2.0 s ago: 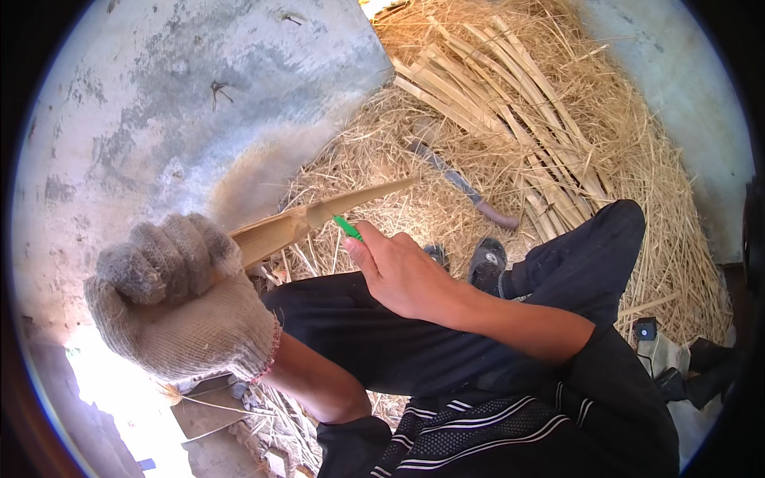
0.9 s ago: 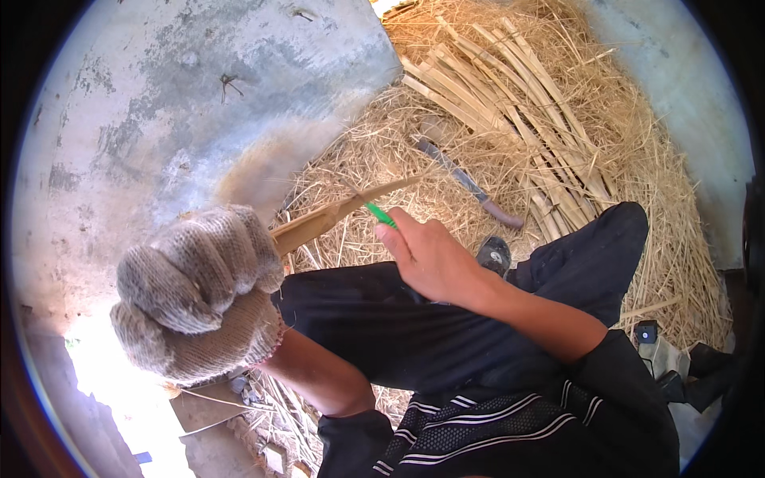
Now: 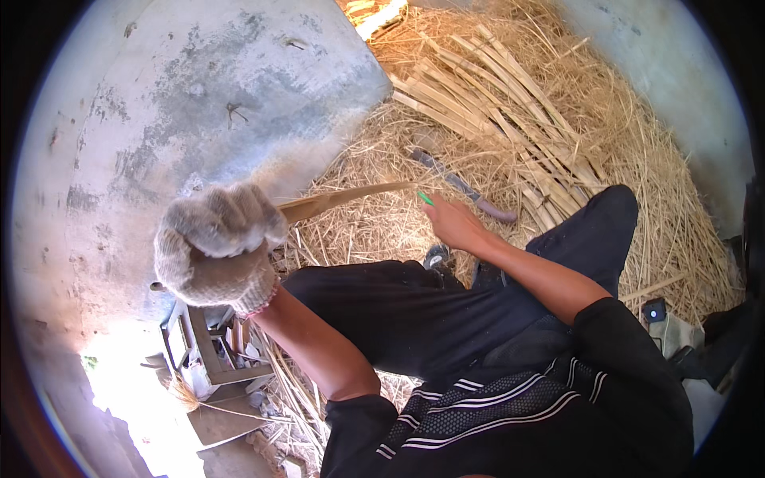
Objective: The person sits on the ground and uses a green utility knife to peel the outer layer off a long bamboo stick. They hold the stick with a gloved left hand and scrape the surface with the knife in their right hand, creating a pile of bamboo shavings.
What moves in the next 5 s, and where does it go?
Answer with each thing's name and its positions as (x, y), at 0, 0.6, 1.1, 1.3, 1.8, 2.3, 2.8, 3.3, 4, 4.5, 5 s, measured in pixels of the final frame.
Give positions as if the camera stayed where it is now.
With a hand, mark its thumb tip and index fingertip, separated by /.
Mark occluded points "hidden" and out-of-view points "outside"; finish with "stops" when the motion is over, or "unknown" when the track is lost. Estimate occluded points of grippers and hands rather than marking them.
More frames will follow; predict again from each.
long bamboo strip: (332, 198) (324, 199) (324, 200) (324, 197) (325, 200) (319, 203) (312, 213) (318, 209) (333, 201) stops
green utility knife: (426, 198) (409, 214) (384, 203) (372, 202) (387, 204) (378, 202) (384, 201) (423, 205) (386, 204) (409, 208) (432, 201)
left hand: (155, 239)/(214, 255) (138, 238)/(215, 218) (136, 231)/(213, 220) (137, 237)/(212, 226) (135, 240)/(204, 221) (137, 241)/(191, 215) (144, 262)/(177, 218) (140, 251)/(203, 246) (146, 251)/(213, 245) (147, 252)/(212, 254) (149, 254)/(214, 265)
right hand: (431, 213)/(433, 215) (404, 224)/(413, 217) (384, 212)/(389, 209) (372, 216)/(377, 209) (386, 212)/(391, 206) (381, 212)/(389, 210) (382, 205)/(388, 200) (424, 213)/(431, 213) (386, 208)/(394, 211) (410, 213)/(416, 215) (429, 210)/(435, 213)

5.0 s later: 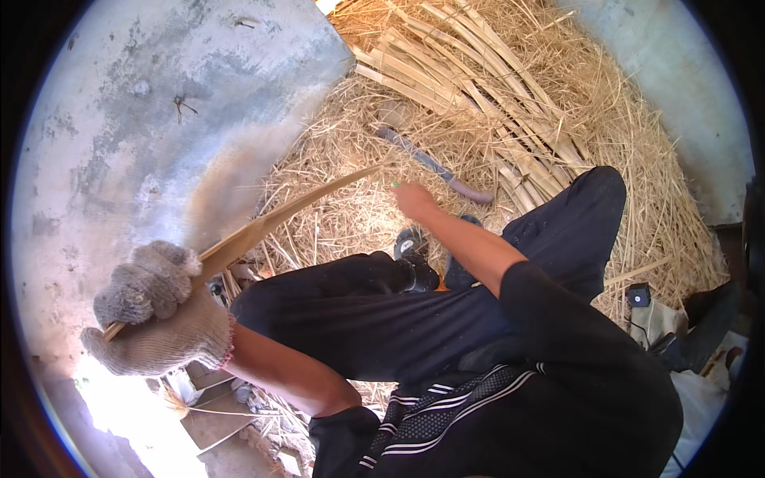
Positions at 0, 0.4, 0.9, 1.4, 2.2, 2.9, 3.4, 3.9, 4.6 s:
long bamboo strip: (264, 225) (259, 228) (267, 233) (268, 236) (265, 234) (272, 227) (281, 226) (286, 237) (280, 223)
green utility knife: (397, 185) (385, 188) (324, 230) (352, 204) (328, 219) (336, 202) (355, 196) (339, 208) (360, 196)
left hand: (89, 329)/(148, 330) (91, 343)/(152, 338) (101, 361)/(169, 353) (101, 347)/(168, 346) (94, 342)/(161, 339) (84, 318)/(148, 296) (83, 313)/(149, 303) (89, 341)/(180, 338) (80, 324)/(147, 290)
right hand: (394, 196)/(401, 197) (386, 187)/(394, 196) (325, 241)/(335, 235) (347, 213)/(359, 211) (327, 229)/(340, 225) (333, 208)/(346, 209) (350, 204)/(363, 206) (339, 218)/(354, 223) (356, 201)/(364, 200)

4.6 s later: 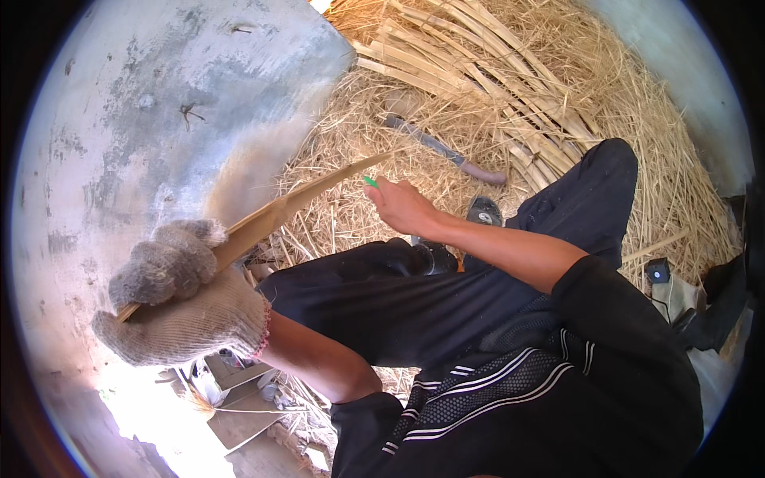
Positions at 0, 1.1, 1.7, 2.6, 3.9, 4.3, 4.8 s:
long bamboo strip: (286, 207) (259, 183) (272, 180) (275, 202) (303, 188) (281, 202) (302, 192)
green utility knife: (371, 182) (318, 175) (322, 172) (332, 174) (378, 179) (335, 179) (390, 158)
left hand: (96, 319)/(160, 280) (85, 218)/(118, 209) (84, 196)/(131, 187) (86, 255)/(148, 248) (82, 247)/(155, 249) (88, 256)/(141, 252) (89, 236)/(148, 228)
right hand: (366, 187)/(375, 186) (318, 187)/(331, 175) (344, 190)/(346, 172) (339, 193)/(345, 176) (375, 188)/(385, 187) (350, 196)/(356, 186) (385, 176)/(395, 170)

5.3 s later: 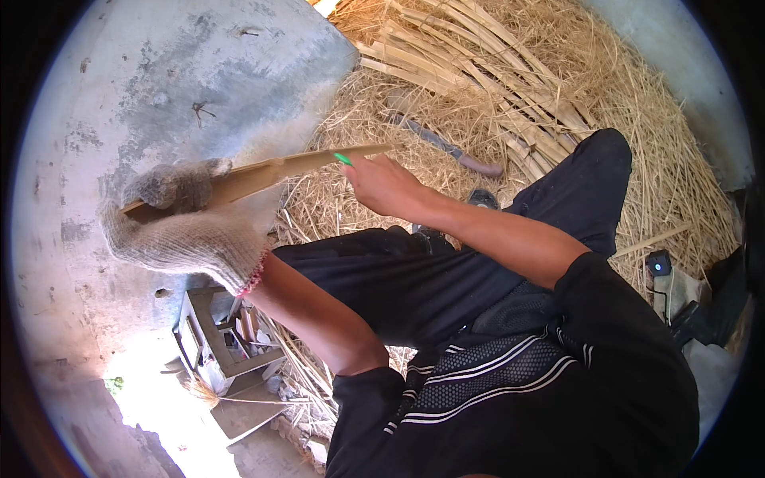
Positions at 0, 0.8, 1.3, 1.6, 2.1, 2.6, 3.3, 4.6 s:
long bamboo strip: (279, 170) (259, 189) (264, 187) (261, 189) (263, 183) (267, 184) (268, 178) (208, 108)
green utility knife: (343, 159) (383, 157) (331, 179) (335, 175) (343, 169) (394, 166) (394, 154) (465, 196)
machete: (447, 147) (447, 147) (447, 147) (447, 147) (447, 147) (447, 147) (447, 147) (435, 132)
left hand: (112, 210)/(153, 194) (117, 236)/(152, 230) (115, 249)/(152, 236) (115, 246)/(150, 237) (114, 243)/(152, 232) (112, 243)/(158, 238) (113, 243)/(159, 238) (64, 148)/(68, 159)
right hand: (347, 173)/(351, 162) (392, 168)/(395, 164) (342, 188)/(349, 182) (351, 184)/(358, 182) (349, 177)/(354, 171) (396, 172)/(402, 168) (405, 160)/(407, 157) (473, 154)/(482, 158)

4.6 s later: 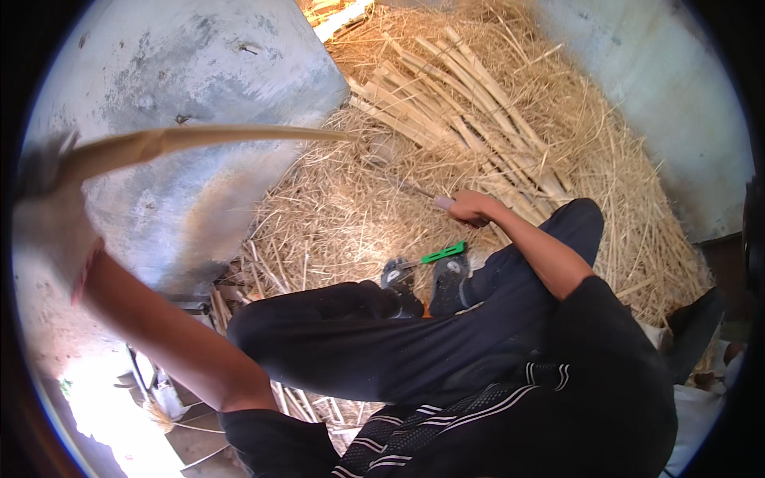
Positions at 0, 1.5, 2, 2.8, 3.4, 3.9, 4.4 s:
long bamboo strip: (203, 135) (241, 116) (240, 121) (260, 119) stops
machete: (424, 194) (405, 179) (381, 160) (397, 161) (386, 169) (399, 181) (399, 182)
left hand: (43, 145)/(45, 156) (98, 104)/(113, 107) (92, 98)/(121, 97) (98, 86)/(129, 77) (103, 84)/(127, 81) (120, 71)/(137, 75) (120, 77)/(130, 87)
right hand: (454, 215)/(461, 219) (412, 188)/(426, 203) (404, 187)/(412, 210) (412, 187)/(423, 209) (406, 188)/(416, 199) (410, 197)/(420, 207) (405, 198)/(416, 202)

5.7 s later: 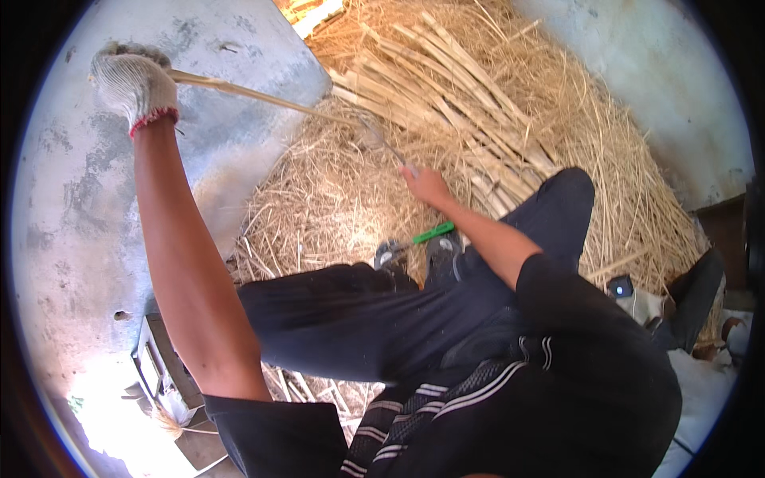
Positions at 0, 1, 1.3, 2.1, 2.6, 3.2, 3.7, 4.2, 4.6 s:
long bamboo strip: (253, 94) (283, 73) (283, 79) (275, 73) (276, 84) (268, 79) (278, 71) (280, 75) (282, 87)
machete: (394, 153) (403, 159) (408, 155) (400, 158) (408, 174) (396, 154) (400, 168) (381, 138) (406, 160)
left hand: (116, 52)/(124, 59) outside/(156, 6) (150, 5)/(148, 19) outside/(146, 12) (152, 10)/(144, 34) (141, 13)/(133, 36) outside outside/(140, 14) (148, 13)/(129, 50)
right hand: (403, 169)/(418, 182) (407, 168)/(417, 181) (415, 167)/(423, 193) (411, 174)/(418, 198) (413, 183)/(428, 197) (406, 169)/(420, 197) (409, 187)/(422, 196) (396, 167)/(407, 182) (415, 167)/(428, 194)

